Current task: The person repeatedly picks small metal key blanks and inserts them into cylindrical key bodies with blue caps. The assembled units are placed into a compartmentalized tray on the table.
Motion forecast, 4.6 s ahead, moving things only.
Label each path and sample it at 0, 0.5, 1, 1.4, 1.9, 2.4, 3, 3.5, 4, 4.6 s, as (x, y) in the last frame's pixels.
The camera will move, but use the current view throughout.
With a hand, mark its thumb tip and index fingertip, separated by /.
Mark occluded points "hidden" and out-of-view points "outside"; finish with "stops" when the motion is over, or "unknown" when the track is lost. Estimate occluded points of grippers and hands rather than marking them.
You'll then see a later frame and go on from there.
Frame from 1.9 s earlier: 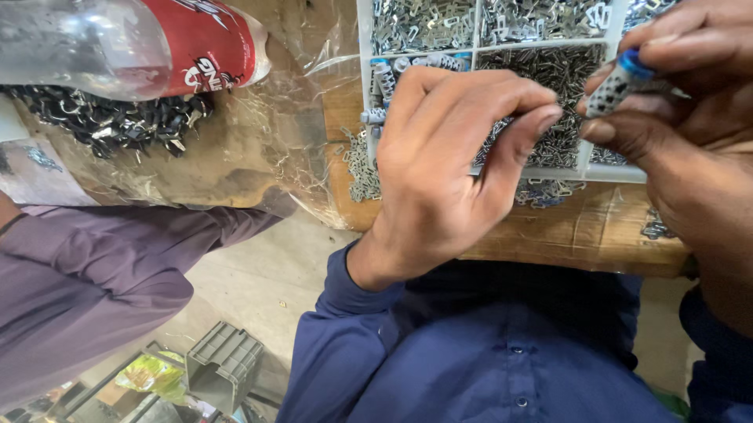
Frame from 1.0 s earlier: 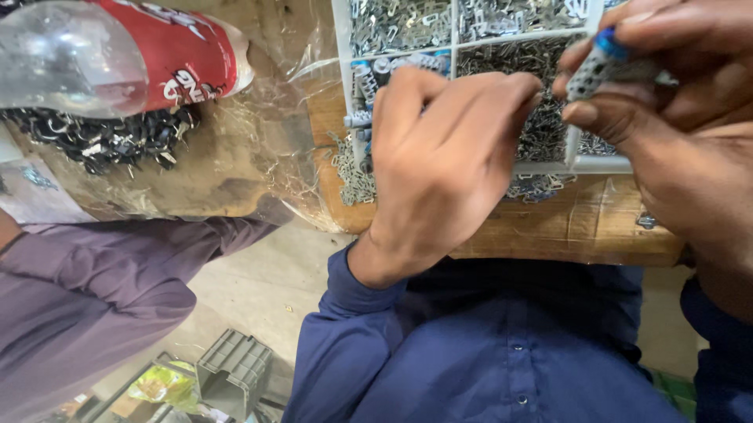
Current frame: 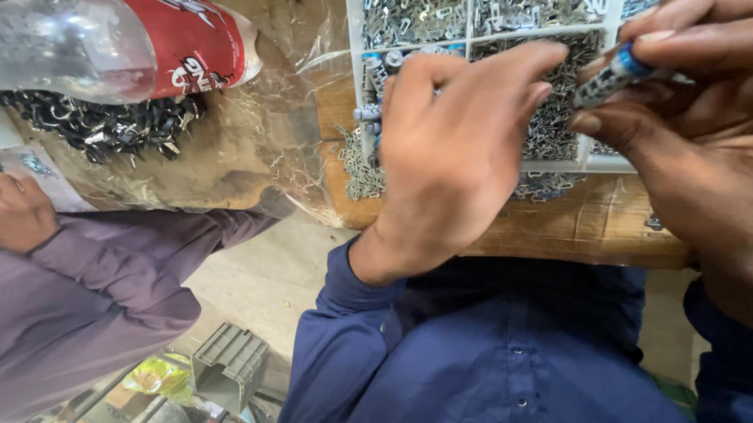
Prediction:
grey lock cylinder with blue cap: (611, 78) (609, 104) (641, 47) (623, 71) (610, 99) (611, 97) (610, 101) (621, 76) (613, 86) (612, 91)
left hand: (535, 96)/(541, 71) (558, 130)/(534, 114) (538, 105)/(540, 87) (526, 102)/(528, 76) (555, 121)/(525, 109) (556, 98)/(537, 88) (553, 129)/(532, 122) (531, 106)/(539, 74) (551, 121)/(539, 99) (563, 120)/(547, 104)
right hand: (591, 112)/(647, 57) (571, 128)/(624, 89) (609, 97)/(618, 68) (601, 112)/(645, 56) (578, 125)/(631, 70) (582, 124)/(632, 74) (585, 124)/(631, 78) (599, 108)/(630, 54) (602, 117)/(641, 68) (578, 123)/(643, 67)

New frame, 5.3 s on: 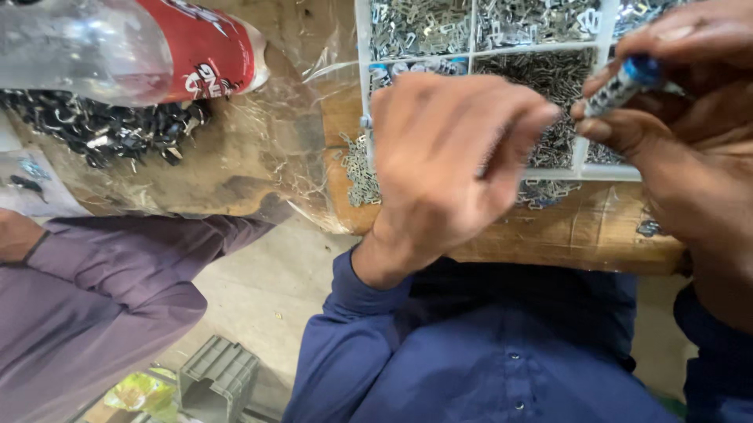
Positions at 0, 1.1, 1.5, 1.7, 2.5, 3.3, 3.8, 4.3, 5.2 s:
grey lock cylinder with blue cap: (620, 87) (691, 316) (733, 290) outside (656, 298) (536, 291) (533, 325) (582, 321) (589, 304)
black-headed keys on a ring: hidden hidden hidden (741, 301) (684, 240) stops
left hand: (557, 93)/(538, 81) outside (528, 345)/(548, 342) (657, 313)/(678, 299) (464, 278)/(488, 261) (456, 295)/(475, 289) (528, 329)/(538, 318) (577, 311)/(570, 287) (495, 277)/(509, 272)
right hand: (593, 109)/(615, 54) (673, 331)/(713, 316) (715, 315)/outside outside (625, 316)/(682, 287) (533, 307)/(546, 275) (538, 336)/(539, 302) (583, 340)/(595, 303) (583, 317)/(603, 289)

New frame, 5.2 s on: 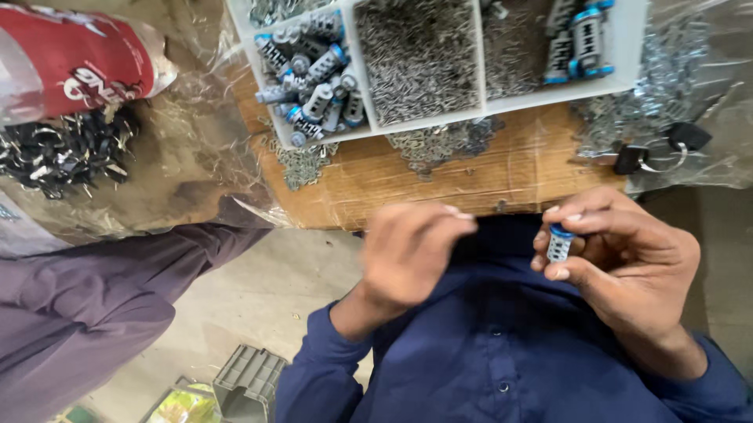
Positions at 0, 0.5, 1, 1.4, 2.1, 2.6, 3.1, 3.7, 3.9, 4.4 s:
grey lock cylinder with blue cap: (559, 243) (543, 240) (500, 244) (485, 249) (510, 252) (509, 242) (491, 280) (606, 248) (573, 248) (486, 278)
left hand: (455, 231)/(465, 222) (439, 241)/(445, 230) (467, 254)/(464, 253) (460, 252)/(455, 252) (430, 229)/(426, 205) (469, 257)/(469, 253) (466, 277)/(479, 266) (536, 207)/(536, 159) (501, 220)/(524, 199) (466, 290)/(478, 268)
right hand: (556, 258)/(570, 223) (536, 255)/(552, 221) (500, 259)/(508, 224) (488, 267)/(491, 228) (507, 264)/(514, 239) (507, 257)/(513, 219) (502, 291)/(500, 255) (593, 264)/(614, 236) (564, 261)/(579, 226) (498, 284)/(493, 259)

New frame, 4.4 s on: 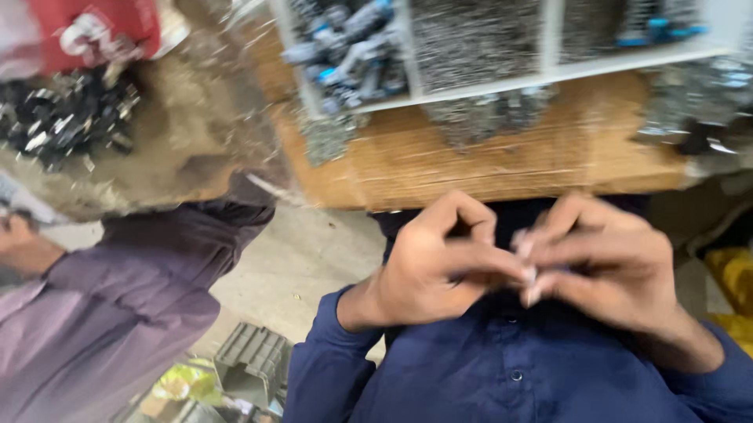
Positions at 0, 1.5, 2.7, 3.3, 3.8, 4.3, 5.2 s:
grey lock cylinder with blue cap: (526, 268) (503, 270) (511, 231) outside (508, 256) hidden hidden
black-headed keys on a ring: (714, 141) hidden hidden outside (466, 288) hidden hidden
left hand: (507, 280)/(527, 257) (399, 194)/(360, 149) (479, 250)/(494, 247) (752, 155)/outside (474, 271)/(455, 261) (416, 162)/(442, 127) outside
right hand: (538, 275)/(535, 248) (506, 287)/(508, 252) (510, 246)/(513, 210) outside (523, 259)/(511, 240) (595, 120)/(612, 90) outside

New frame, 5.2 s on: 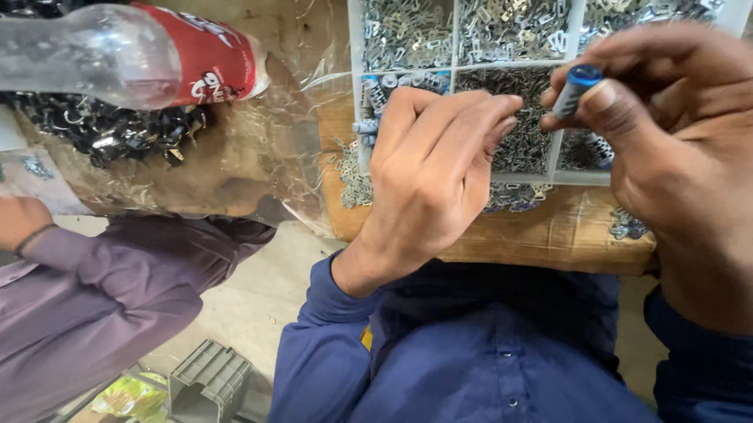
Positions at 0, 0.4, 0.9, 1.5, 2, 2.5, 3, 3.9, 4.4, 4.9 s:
grey lock cylinder with blue cap: (575, 92) (575, 107) (604, 93) (589, 101) (574, 117) (572, 114) (570, 113) (573, 111) (579, 113) (570, 123)
left hand: (505, 128)/(505, 116) (514, 131)/(504, 111) (532, 130)/(520, 119) (536, 110)/(535, 98) (538, 132)/(528, 124) (533, 131)/(515, 121) (536, 131)/(518, 115) (536, 116)/(525, 90) (541, 122)/(525, 119) (545, 135)/(525, 126)
right hand: (589, 87)/(593, 62) (553, 129)/(587, 71) (572, 123)/(625, 72) (566, 132)/(627, 81) (552, 143)/(589, 114) (557, 131)/(608, 97) (550, 141)/(590, 104) (566, 132)/(605, 86) (560, 130)/(597, 95) (555, 144)/(599, 116)

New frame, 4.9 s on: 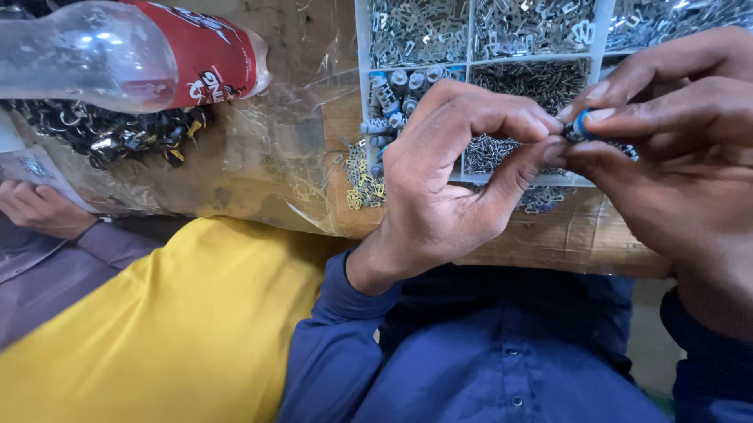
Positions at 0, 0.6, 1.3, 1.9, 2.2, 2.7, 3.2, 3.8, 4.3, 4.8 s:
grey lock cylinder with blue cap: (579, 127) (586, 111) (595, 95) (583, 122) (563, 123) (571, 130) (572, 127) (580, 126) outside (655, 334)
left hand: (553, 142)/(532, 133) (547, 131)/(529, 119) (525, 137)/(524, 112) (546, 133)/(523, 137) (537, 139)/(510, 128) (533, 141)/(500, 137) (530, 141)/(498, 133) (516, 140)/(490, 132) unknown
right hand: (562, 149)/(610, 121) (573, 136)/(628, 94) (571, 123)/(633, 78) (564, 132)/(595, 108) (559, 140)/(585, 119) (551, 143)/(603, 109) (556, 136)/(602, 107) (574, 141)/(600, 105) (721, 340)/outside (637, 347)/(671, 336)

